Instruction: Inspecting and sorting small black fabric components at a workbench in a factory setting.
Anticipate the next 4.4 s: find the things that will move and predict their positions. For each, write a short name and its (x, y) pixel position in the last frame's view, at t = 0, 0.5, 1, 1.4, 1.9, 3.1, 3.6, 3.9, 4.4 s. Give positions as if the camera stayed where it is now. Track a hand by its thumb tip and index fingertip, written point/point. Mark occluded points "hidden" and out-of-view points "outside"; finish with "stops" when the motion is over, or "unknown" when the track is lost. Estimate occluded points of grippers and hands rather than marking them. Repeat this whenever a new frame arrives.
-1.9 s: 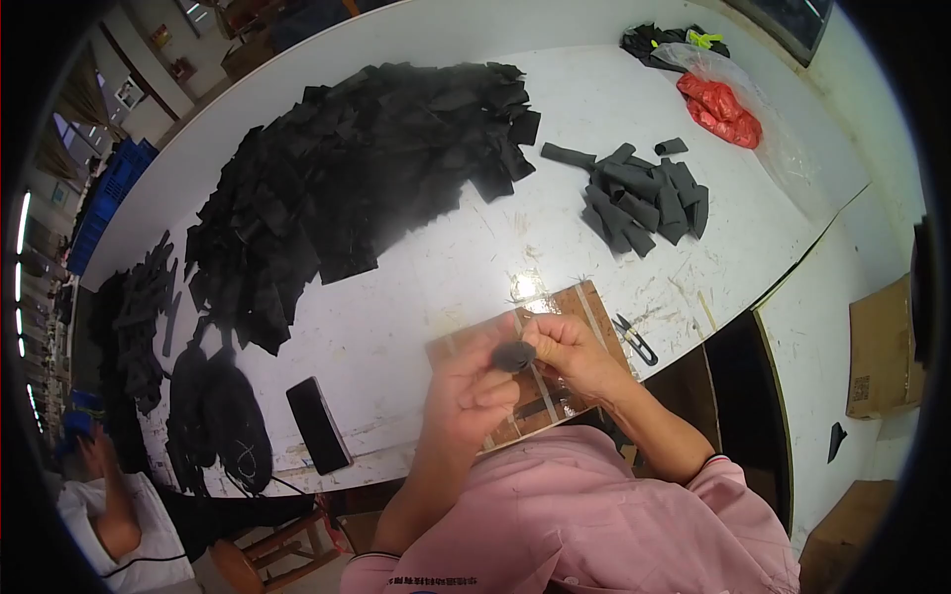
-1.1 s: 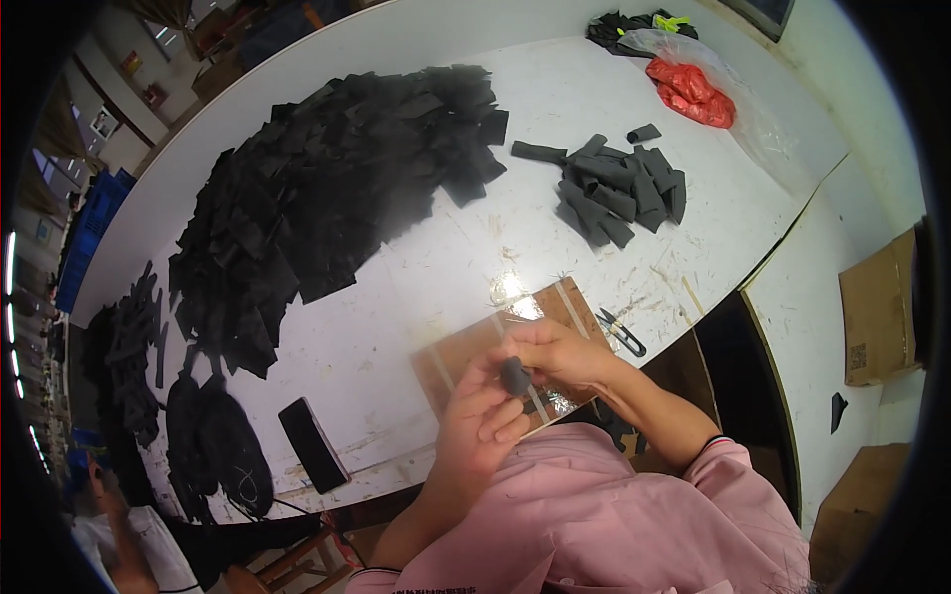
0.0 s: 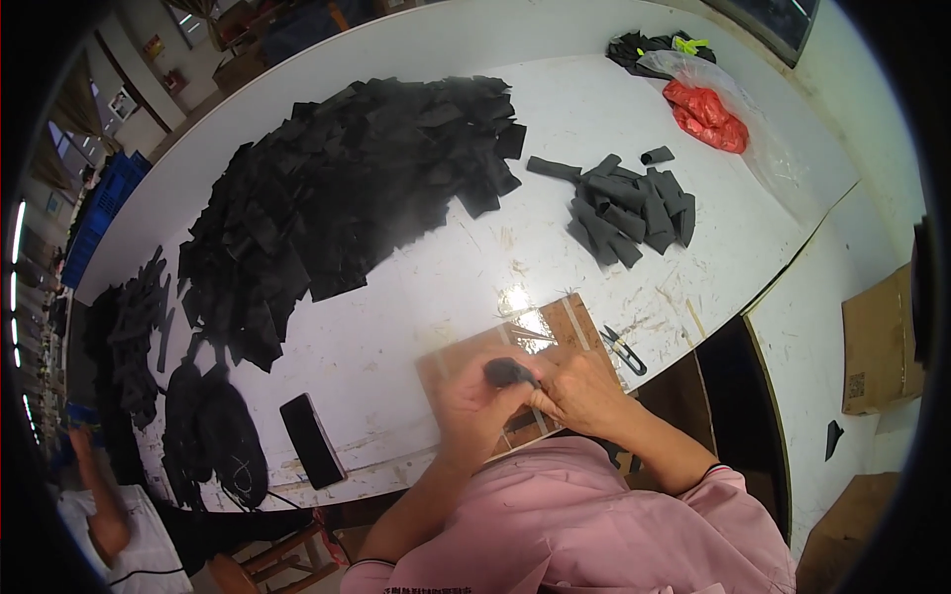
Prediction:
small black fabric sleeve: (507, 373) (523, 392) (522, 387) (519, 384) (491, 377) hidden hidden hidden hidden
bunch of black fabric pieces: (481, 181) (481, 181) (481, 181) (481, 181) (481, 181) (481, 181) (476, 174) (463, 178) (428, 300)
left hand: (525, 386)/(521, 364) (531, 385)/(529, 374) (514, 388)/(509, 359) (515, 386)/(510, 348) (456, 371)/(460, 367) (478, 348)/(470, 334) (492, 187)/(471, 165) (466, 174)/(469, 171) (433, 318)/(449, 303)
right hand: (528, 390)/(536, 381) (523, 394)/(525, 381) (526, 389)/(527, 380) (512, 394)/(524, 391) (503, 394)/(526, 385) (545, 277)/(557, 284) (536, 283)/(549, 291) stops

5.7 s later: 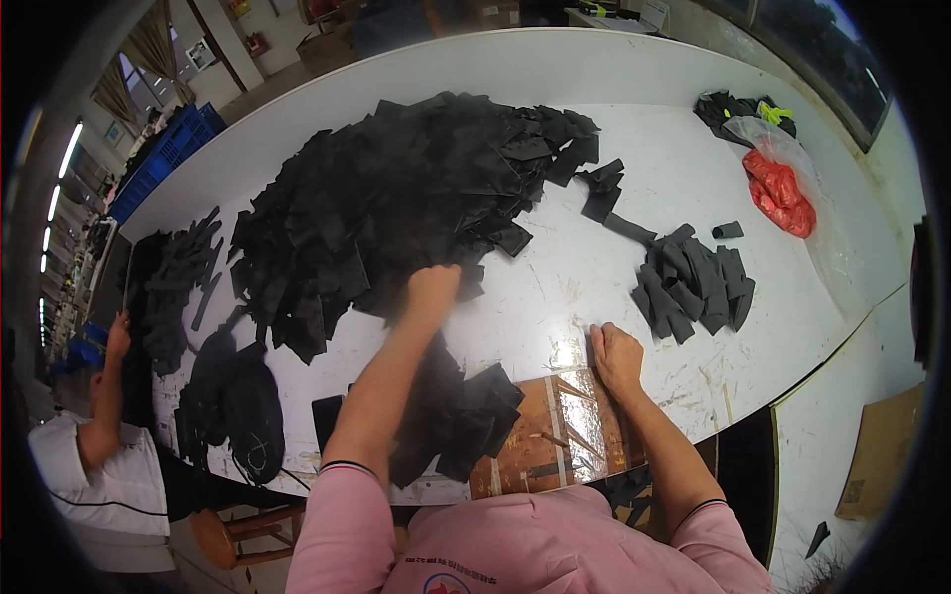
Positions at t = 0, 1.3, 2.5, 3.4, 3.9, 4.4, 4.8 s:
bunch of black fabric pieces: (453, 416) (437, 418) (431, 413) (437, 412) (436, 411) (436, 418) (434, 409)
handful of black fabric pieces: (574, 153) (574, 153) (575, 146) (577, 211) (578, 189) (426, 359) hidden
handful of black fabric pieces: (602, 190) (601, 196) hidden hidden hidden (567, 222) (574, 211)
left hand: (443, 290)/(449, 277) (494, 413)/(474, 383) (492, 417)/(476, 387) (493, 411)/(477, 383) stops
right hand: (595, 329)/(606, 344) (566, 183)/(596, 148) (582, 147)/(581, 145) (583, 239)/(577, 182) (588, 199)/(590, 190) (454, 368)/(422, 350) (575, 245)/(577, 212)

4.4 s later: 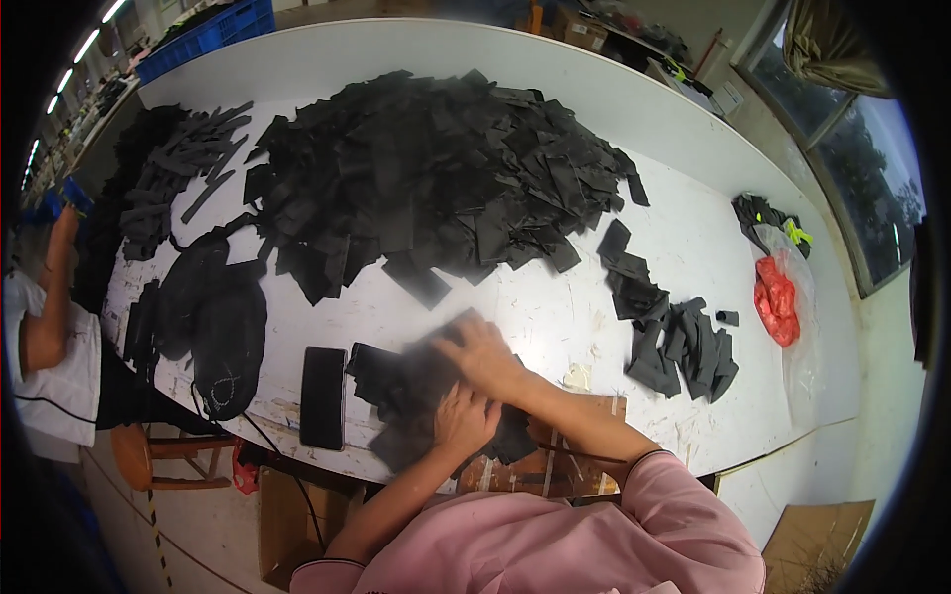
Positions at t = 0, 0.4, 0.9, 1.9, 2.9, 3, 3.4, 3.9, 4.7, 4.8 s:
handful of black fabric pieces: (624, 264) (616, 253) (619, 254) (633, 298) (579, 282) (578, 285) (577, 291) (492, 370) hidden hidden
handful of black fabric pieces: hidden hidden hidden hidden hidden hidden hidden (560, 257) (545, 294) (539, 307)
pile of dark grey fabric sleeves: (684, 347) (684, 347) (684, 347) (694, 349) (709, 359) stops
left hand: (498, 408)/(489, 384) (494, 406)/(487, 379) (490, 406)/(487, 380) (486, 403)/(484, 378) (487, 406)/(484, 381) (486, 408)/(482, 382) (491, 405)/(486, 380) (493, 441)/(497, 424) (472, 400)/(462, 369) (471, 399)/(461, 368)
right hand: (469, 360)/(446, 334) (601, 282)/(614, 253) (612, 258)/(613, 260) (642, 348)/(644, 344) (563, 293)/(578, 270) (549, 292)/(570, 271) (571, 296)/(580, 281) (460, 400)/(447, 365) (556, 277)/(554, 278) (553, 290)/(554, 293)

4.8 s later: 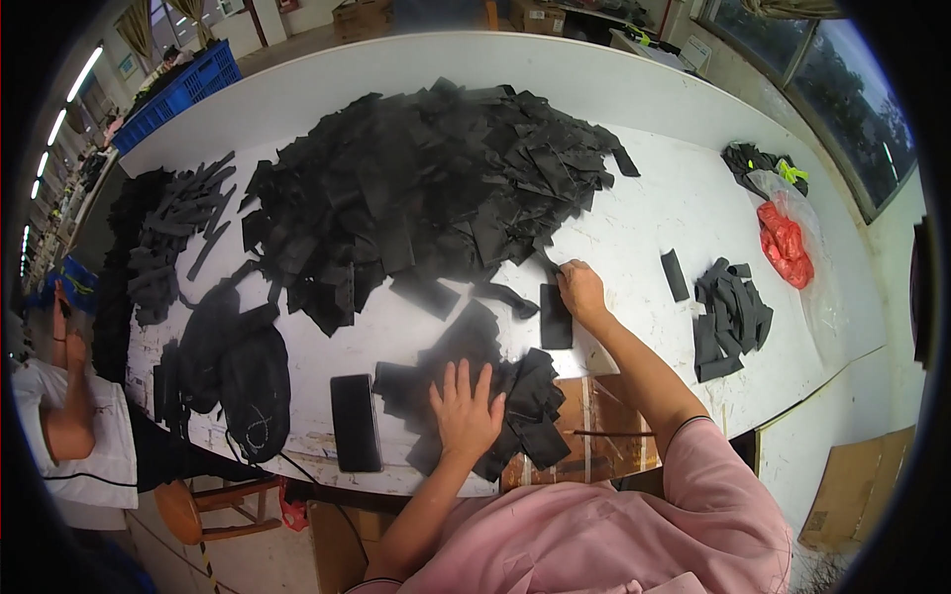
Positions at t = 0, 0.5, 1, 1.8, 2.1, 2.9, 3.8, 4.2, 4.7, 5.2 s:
small black fabric sleeve: hidden hidden hidden hidden hidden (500, 482) (525, 484) (501, 484) (497, 483) (486, 466)
handful of black fabric pieces: (553, 294) (524, 301) (489, 315) (527, 390) hidden hidden hidden hidden hidden hidden
left hand: (501, 397)/(487, 368) (503, 393)/(489, 363) (505, 393)/(486, 361) (464, 370)/(454, 368) (467, 365)/(456, 364) (468, 483)/(457, 480) (493, 490)/(496, 481) (460, 496)/(459, 492) (462, 491)/(461, 490) (467, 482)/(460, 477)
right hand: (565, 275)/(566, 278) (556, 310)/(555, 300) (521, 324)/(517, 316) (537, 375)/(525, 369) (578, 373)/(565, 367) (513, 483)/(511, 452) (546, 468)/(544, 462) (545, 463)/(542, 455) (538, 455)/(532, 460) (517, 535)/(560, 503)

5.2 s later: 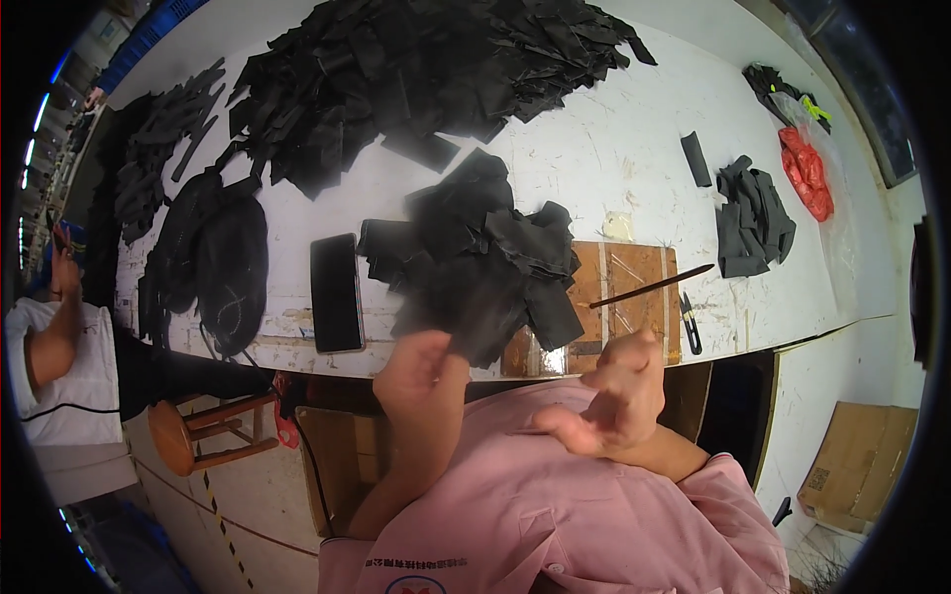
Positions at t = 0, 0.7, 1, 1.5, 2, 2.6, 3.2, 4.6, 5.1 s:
small black fabric sleeve: (483, 327) (490, 338) (489, 341) (498, 395) (513, 355) (650, 381) (646, 277) (625, 286) (639, 265)
left hand: (460, 349)/(451, 342) (480, 351)/(470, 338) (474, 349)/(469, 328) (488, 392)/(485, 333) (497, 354)/(499, 336) (643, 358)/(678, 317) (626, 263)/(639, 239) (610, 281)/(622, 260) (635, 265)/(642, 252)
right hand: (524, 419)/(583, 371) (507, 339)/(507, 326) (509, 349)/(506, 352) (511, 351)/(507, 361) (525, 352)/(532, 346) (671, 349)/(673, 345) (670, 259)/(652, 275) (628, 271)/(615, 285) (640, 304)/(656, 264)

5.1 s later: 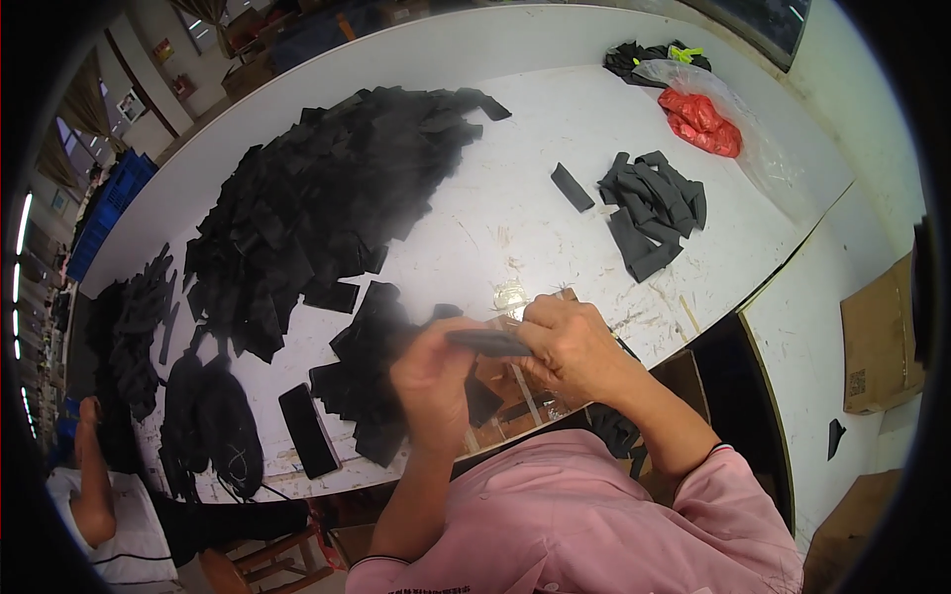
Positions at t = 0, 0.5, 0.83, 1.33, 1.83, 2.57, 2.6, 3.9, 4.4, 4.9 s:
small black fabric sleeve: (487, 343) (523, 348) (520, 357) (492, 348) (562, 279) hidden hidden hidden hidden hidden
small black fabric sleeve: (331, 296) (331, 296) (331, 296) (331, 296) (331, 296) (331, 310) (331, 308) (515, 445) (526, 450) (528, 455)
left hand: (478, 347)/(480, 334) (531, 353)/(529, 343) (506, 346)/(508, 327) (456, 332)/(467, 332) (442, 327)/(451, 322) (324, 304)/(315, 308) (322, 307)/(312, 309) (488, 441)/(493, 438) (488, 449)/(497, 445) (495, 456)/(502, 452)
right hand: (505, 372)/(511, 332) (510, 372)/(513, 361) (503, 373)/(523, 364) (499, 371)/(515, 366) (553, 286)/(554, 303) (583, 318)/(584, 321) (586, 319)/(587, 323) (514, 431)/(510, 427) (517, 432)/(517, 431) (516, 438)/(519, 437)

